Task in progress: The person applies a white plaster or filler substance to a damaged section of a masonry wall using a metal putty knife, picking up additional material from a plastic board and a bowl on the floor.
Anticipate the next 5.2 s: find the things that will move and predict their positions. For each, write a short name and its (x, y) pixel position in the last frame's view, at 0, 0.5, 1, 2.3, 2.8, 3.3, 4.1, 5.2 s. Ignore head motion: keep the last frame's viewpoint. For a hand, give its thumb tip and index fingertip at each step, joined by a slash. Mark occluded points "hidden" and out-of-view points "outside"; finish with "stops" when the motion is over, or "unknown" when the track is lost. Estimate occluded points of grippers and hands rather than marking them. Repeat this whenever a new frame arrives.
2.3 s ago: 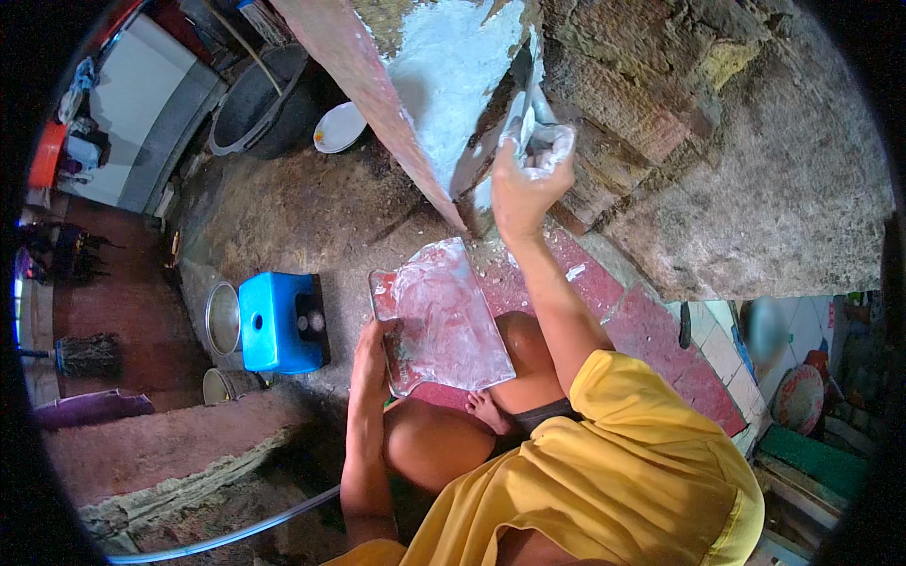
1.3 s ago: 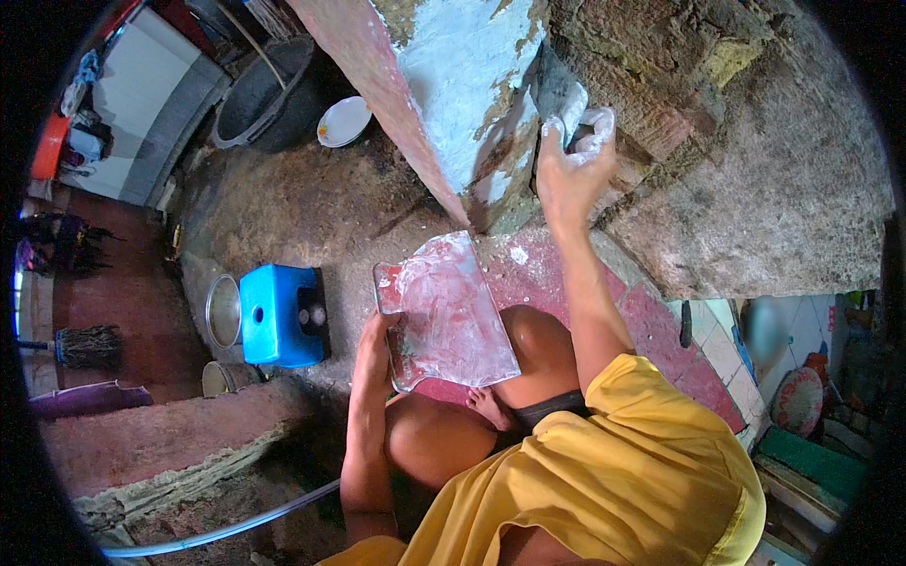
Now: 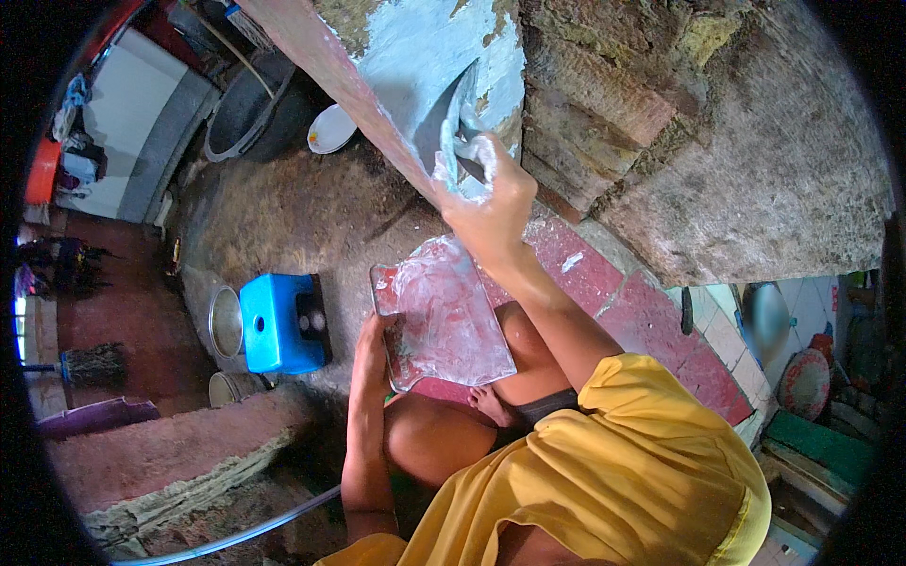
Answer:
metal putty knife: (460, 110) (548, 85) (510, 85) (483, 110) (522, 172) (477, 269) (530, 263) (526, 242)
plaster-smeared red plastic board: (440, 314) (441, 311) (439, 312) (439, 312) (440, 299) (434, 317) (408, 297) (457, 343)
left hand: (390, 317)/(403, 313) (390, 316)/(402, 312) (390, 317)/(400, 314) (389, 317)/(401, 311) (383, 301)/(399, 300) (370, 316)/(386, 305) (360, 317)/(374, 306) (412, 310)/(427, 313)
right hand: (447, 162)/(465, 157) (545, 121)/(565, 118) (501, 125)/(521, 124) (472, 154)/(490, 141) (564, 196)/(571, 150) (527, 284)/(506, 285) (564, 267)/(543, 264) (526, 221)/(496, 205)

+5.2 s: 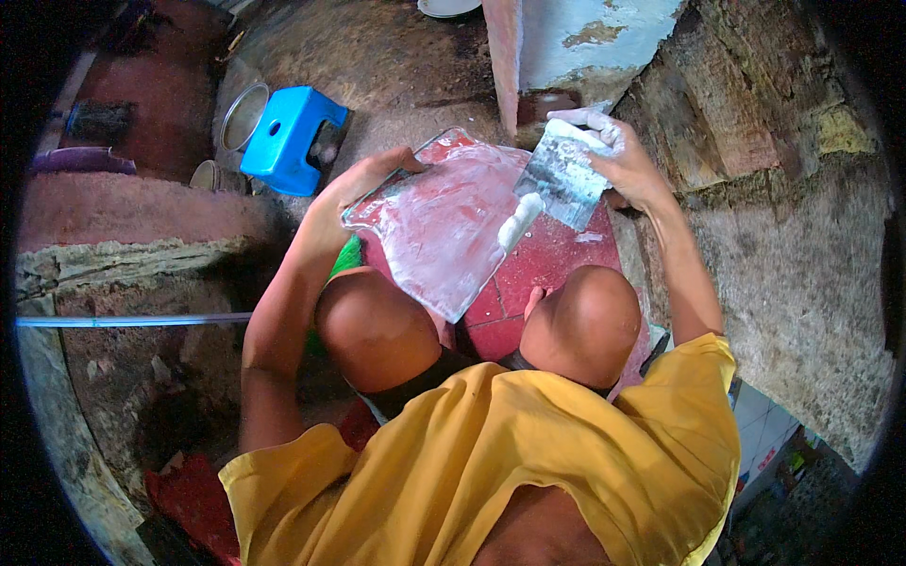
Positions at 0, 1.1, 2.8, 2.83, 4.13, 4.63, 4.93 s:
metal putty knife: (566, 173) (649, 109) (643, 51) (631, 58) (638, 22) (539, 119) (534, 159)
plaster-smeared red plastic board: (442, 221) (437, 183) (435, 187) (436, 187) (444, 187) (438, 173) (438, 189)
left hand: (419, 162)/(432, 175) (356, 196)/(381, 182) (360, 192)/(388, 177) (360, 193)/(388, 177) (367, 192)/(393, 181) (371, 187)/(386, 164) (360, 190)/(381, 173)
right hand: (579, 155)/(560, 123) (688, 140)/(685, 104) (678, 71)/(682, 65) (669, 74)/(672, 67) (676, 48)/(690, 45) (591, 117)/(575, 116) (563, 149)/(552, 140)

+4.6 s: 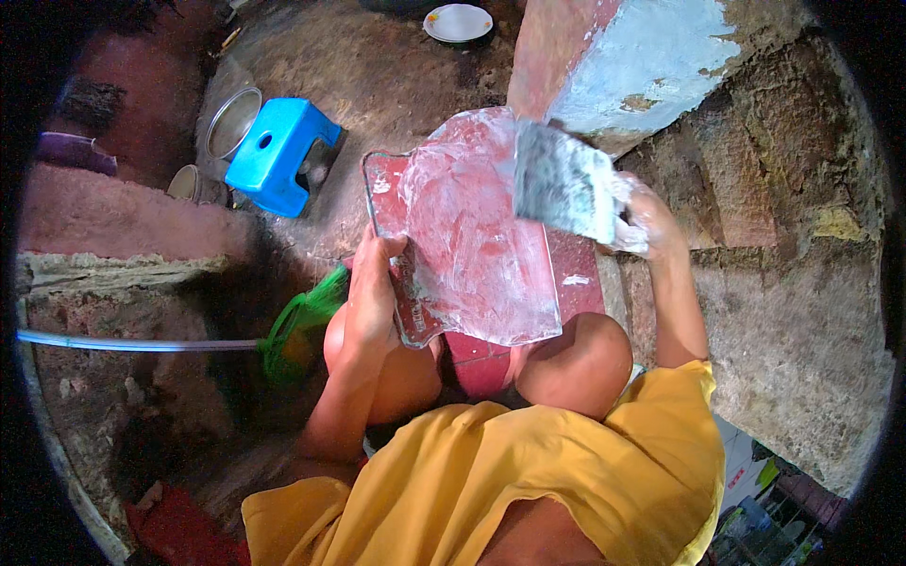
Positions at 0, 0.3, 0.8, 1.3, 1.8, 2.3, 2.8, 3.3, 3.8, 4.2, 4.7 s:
metal putty knife: (563, 181) (549, 217) (625, 204) (652, 148) (652, 132) (657, 117) (655, 124) (659, 122) (654, 125) (664, 118) (654, 119)
plaster-smeared red plastic board: (464, 231) (462, 246) (468, 272) (466, 273) (471, 272) stops
left hand: (394, 240)/(407, 213) (381, 241)/(400, 221) (392, 241)/(405, 219) (391, 258)/(406, 233) (398, 260)/(410, 232) (399, 258)/(412, 227) (397, 254)/(397, 222) (400, 257)/(409, 224) (402, 254)/(409, 222) (399, 256)/(400, 227) (404, 256)/(411, 223)
right hand: (615, 186)/(597, 181) (581, 211)/(567, 199) (656, 198)/(644, 175) (690, 197)/(692, 171) (686, 164)/(678, 129) (690, 146)/(682, 109) (698, 149)/(689, 115) stops

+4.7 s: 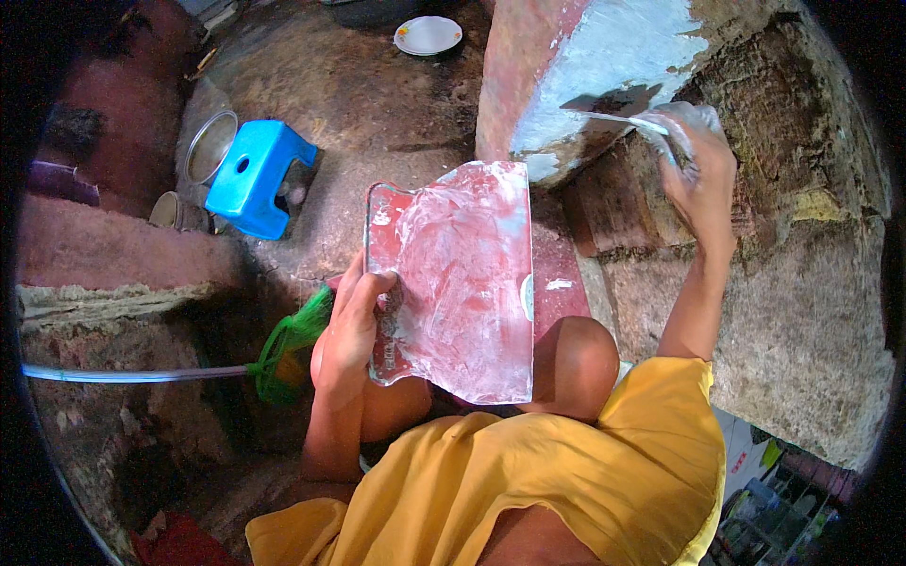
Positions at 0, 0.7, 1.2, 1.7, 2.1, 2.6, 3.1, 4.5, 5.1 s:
metal putty knife: (623, 120) (633, 122) (619, 116) (629, 106) (593, 184) (549, 185) (540, 191) (533, 205) (593, 208)
plaster-smeared red plastic board: (453, 283) (449, 278) (453, 281) (452, 276) (455, 283) (454, 280) (442, 283) (436, 280) (446, 306)
left hand: (384, 275)/(389, 241) (382, 274)/(383, 242) (380, 275)/(383, 246) (384, 276)/(395, 250) (380, 252)/(388, 235) (384, 249)/(403, 253) (370, 253)/(390, 250) (375, 263)/(398, 250) (385, 270)/(387, 243)
right hand: (671, 148)/(661, 112) (672, 152)/(668, 119) (663, 145)/(660, 117) (675, 137)/(676, 109) (629, 161)/(621, 123) (579, 181)/(555, 149) (566, 183)/(560, 146) (557, 236)/(544, 211) (628, 208)/(641, 180)

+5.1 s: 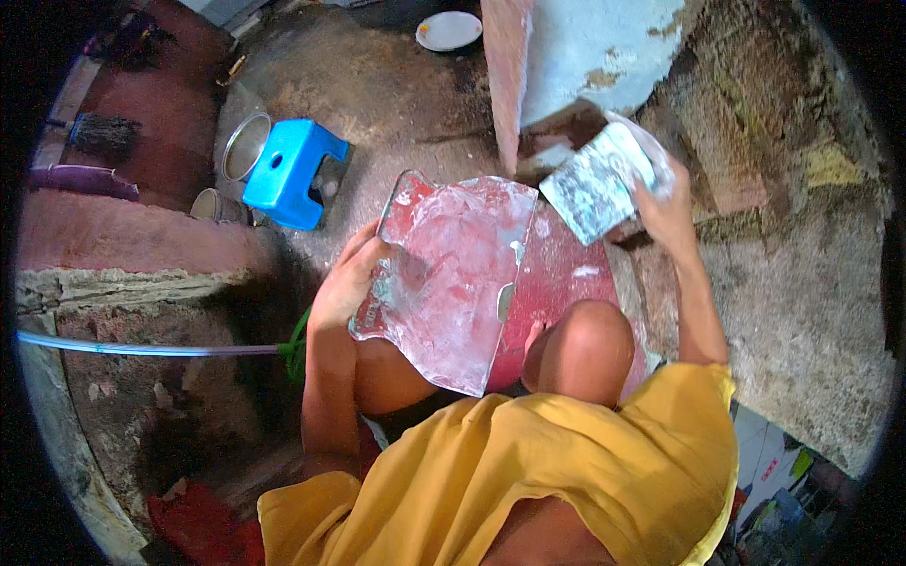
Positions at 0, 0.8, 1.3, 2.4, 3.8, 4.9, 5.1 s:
metal putty knife: (596, 183) (536, 222) (559, 224) (620, 111) (633, 83) (638, 85) (607, 99)
plaster-smeared red plastic board: (446, 280) (435, 280) (442, 241) (432, 239) stops
left hand: (386, 244)/(392, 222) (397, 235)/(415, 240) (385, 222)/(401, 232) (366, 242)/(379, 219) (369, 243)/(378, 215) stops
right hand: (631, 180)/(644, 151) (547, 198)/(527, 171) (592, 200)/(551, 157) (665, 152)/(664, 134) (675, 109)/(679, 97) (677, 110)/(681, 99) (656, 122)/(664, 107)

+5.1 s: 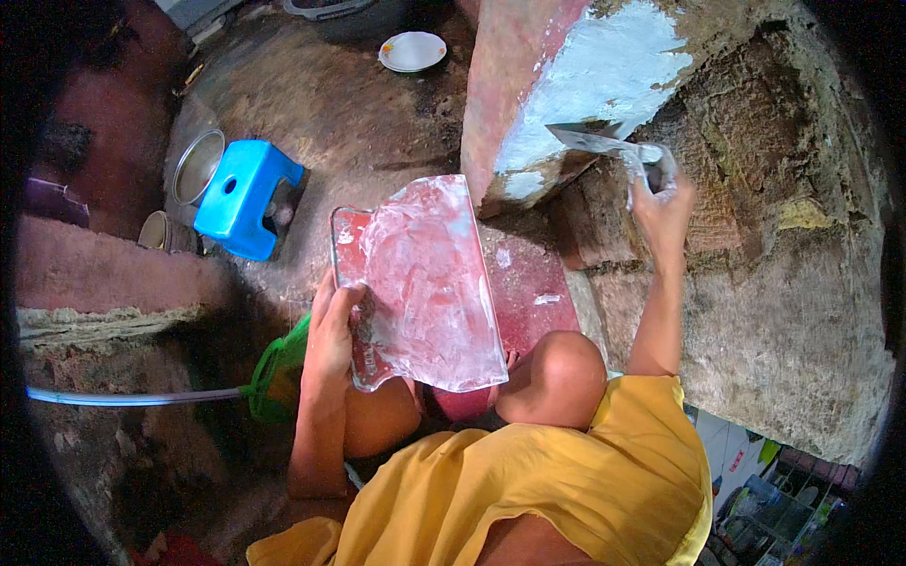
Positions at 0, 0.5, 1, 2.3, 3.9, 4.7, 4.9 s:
metal putty knife: (592, 141) (591, 144) (586, 138) (592, 135) (628, 124) (604, 138) (610, 145)
right hand: (639, 167)/(646, 152) (637, 167)/(644, 145) (629, 159)/(638, 141) (630, 163)/(641, 146) (668, 158)/(676, 144) (640, 163)/(648, 145) (643, 169)/(652, 152)

